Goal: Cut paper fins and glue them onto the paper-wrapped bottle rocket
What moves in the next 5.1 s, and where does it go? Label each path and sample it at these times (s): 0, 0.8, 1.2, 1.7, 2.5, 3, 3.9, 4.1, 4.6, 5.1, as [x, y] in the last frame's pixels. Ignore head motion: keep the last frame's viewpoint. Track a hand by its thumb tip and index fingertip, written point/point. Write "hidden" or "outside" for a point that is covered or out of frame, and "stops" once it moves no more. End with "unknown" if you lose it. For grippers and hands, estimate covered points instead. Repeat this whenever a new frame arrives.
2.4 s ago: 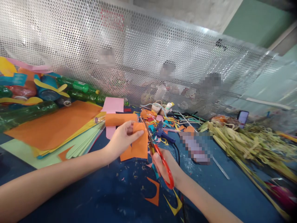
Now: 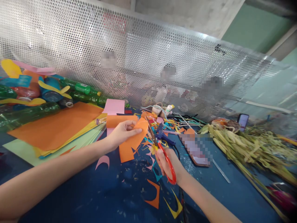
red and yellow scissors: hidden [161, 146] [160, 147] [156, 150] [155, 152] [155, 153] [156, 151] stops
orange paper fin piece: [138, 133] [135, 127] [141, 126] [132, 123] [132, 132] [133, 132] [130, 125] [130, 125] [129, 123] [129, 121]
left hand: [143, 130]/[139, 130] [137, 123]/[136, 121] [128, 112]/[140, 119] [143, 130]/[145, 134] [143, 135]/[142, 140] [142, 135]/[142, 139] [141, 131]/[139, 134] [140, 131]/[139, 134] [139, 129]/[137, 134] [138, 124]/[137, 129]

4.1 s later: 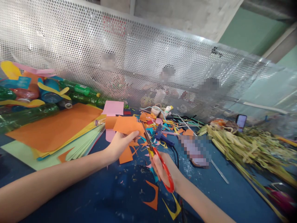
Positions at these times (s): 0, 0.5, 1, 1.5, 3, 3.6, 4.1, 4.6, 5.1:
red and yellow scissors: [154, 152] [154, 151] [153, 150] [152, 150] [151, 150] [161, 141] [158, 144] [159, 144] [156, 154]
orange paper fin piece: [129, 126] [127, 124] [127, 122] [128, 122] [132, 125] [142, 139] [138, 161] [138, 139] [142, 138]
left hand: [139, 132]/[137, 135] [138, 130]/[136, 135] [137, 125]/[136, 130] [136, 126]/[136, 128] [139, 130]/[139, 133] [147, 144]/[148, 141] [142, 157]/[144, 157] [141, 134]/[140, 135] [144, 132]/[140, 133]
right hand: [152, 153]/[156, 167] [150, 152]/[156, 165] [148, 153]/[156, 165] [148, 158]/[153, 170] [148, 156]/[153, 167] [146, 152]/[154, 151] [149, 154]/[152, 153] [161, 140]/[154, 154] [153, 151]/[149, 159]

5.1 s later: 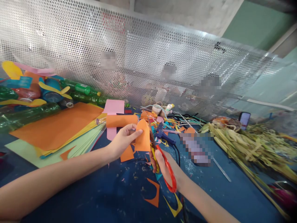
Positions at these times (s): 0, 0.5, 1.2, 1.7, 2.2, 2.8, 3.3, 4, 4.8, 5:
red and yellow scissors: [157, 152] [157, 150] [157, 147] [154, 150] [160, 141] [157, 146] [155, 147] stops
orange paper fin piece: [143, 136] [144, 137] [143, 136] [138, 131] [138, 130] [137, 126] [135, 124] stops
left hand: [144, 130]/[141, 131] [145, 132]/[141, 133] [144, 131]/[140, 132] [139, 129]/[138, 128] [138, 128]/[136, 126] [138, 126]/[136, 121] [136, 124]/[134, 120] stops
right hand: [154, 149]/[150, 157] [153, 149]/[152, 160] [152, 146]/[155, 156] [153, 153]/[155, 150] [154, 145]/[153, 148] [154, 149]/[149, 152] [152, 150]/[148, 156] [151, 152]/[148, 156] [151, 151]/[153, 159] [149, 151]/[154, 158]

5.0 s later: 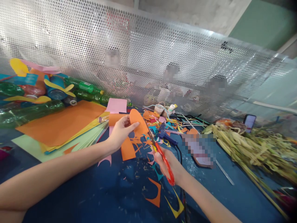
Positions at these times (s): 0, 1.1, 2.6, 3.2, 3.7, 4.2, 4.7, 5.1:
red and yellow scissors: [157, 147] [157, 147] [158, 151] [156, 145] [155, 144] [148, 134] stops
orange paper fin piece: [138, 123] [138, 123] [142, 129] [139, 129] [143, 137] [150, 150] [151, 149] [149, 181]
left hand: [139, 123]/[138, 119] [139, 122]/[137, 119] [144, 129]/[143, 123] [141, 129]/[140, 126] [145, 136]/[143, 137] [133, 149]/[139, 143] [134, 155]/[137, 150] [136, 147]/[139, 142]
right hand: [152, 151]/[156, 158] [151, 151]/[158, 160] [154, 152]/[154, 159] [152, 147]/[157, 155] [153, 147]/[153, 139] [148, 153]/[149, 148] [151, 149]/[151, 142] [148, 161]/[147, 160]

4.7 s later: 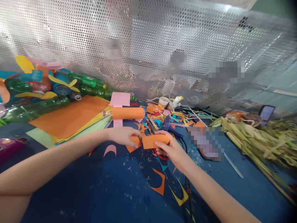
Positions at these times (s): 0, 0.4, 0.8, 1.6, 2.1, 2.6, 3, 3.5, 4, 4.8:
orange paper fin piece: [155, 141] [153, 172] [151, 180] [148, 143] [147, 142] [146, 144] [146, 144] [146, 142] [144, 150] [144, 150]
rounded orange paper fins, layered: [133, 144] [136, 143] [131, 141] [129, 133] [130, 132] [131, 133] [131, 132] [133, 133] stops
blue hot glue gun: [171, 128] [171, 128] [171, 128] [171, 128] [171, 128] [171, 128] [171, 128] [171, 128] [171, 128] [175, 116]
left hand: [138, 147]/[141, 142] [140, 139]/[143, 135] [139, 165]/[138, 154] [137, 159]/[139, 142] [134, 143]/[138, 144] [133, 145]/[138, 147] [132, 147]/[135, 145] [134, 148]/[139, 146] [130, 138]/[132, 131] [130, 136]/[131, 141]
right hand: [155, 141]/[155, 135] [152, 152]/[151, 151] [153, 177]/[146, 167] [148, 137]/[145, 137] [148, 138]/[146, 136] [147, 140]/[142, 140] [148, 142]/[142, 141] [148, 141]/[142, 140] [154, 135]/[151, 134] [172, 122]/[174, 119]

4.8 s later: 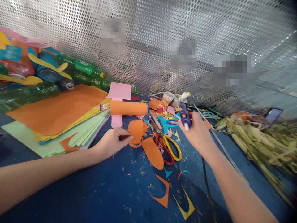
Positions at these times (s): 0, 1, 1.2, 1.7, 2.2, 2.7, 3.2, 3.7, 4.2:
blue hot glue gun: [184, 116] [151, 147] [150, 147] [154, 145] [152, 147] [154, 146] [159, 145] [179, 130] [172, 132]
left hand: [131, 137]/[131, 142] [131, 138]/[125, 146] [131, 138]/[128, 146] [131, 139]/[126, 146] [131, 138]/[125, 146] [131, 139]/[125, 146] [131, 139]/[124, 146] [131, 138]/[128, 143] [130, 137]/[128, 141]
right hand: [180, 122]/[182, 119] [145, 152]/[148, 162] [144, 153]/[149, 164] [148, 151]/[149, 157] [145, 152]/[143, 155] [148, 151]/[146, 155] [152, 150]/[149, 149] [172, 135]/[178, 132] [171, 138]/[175, 133]

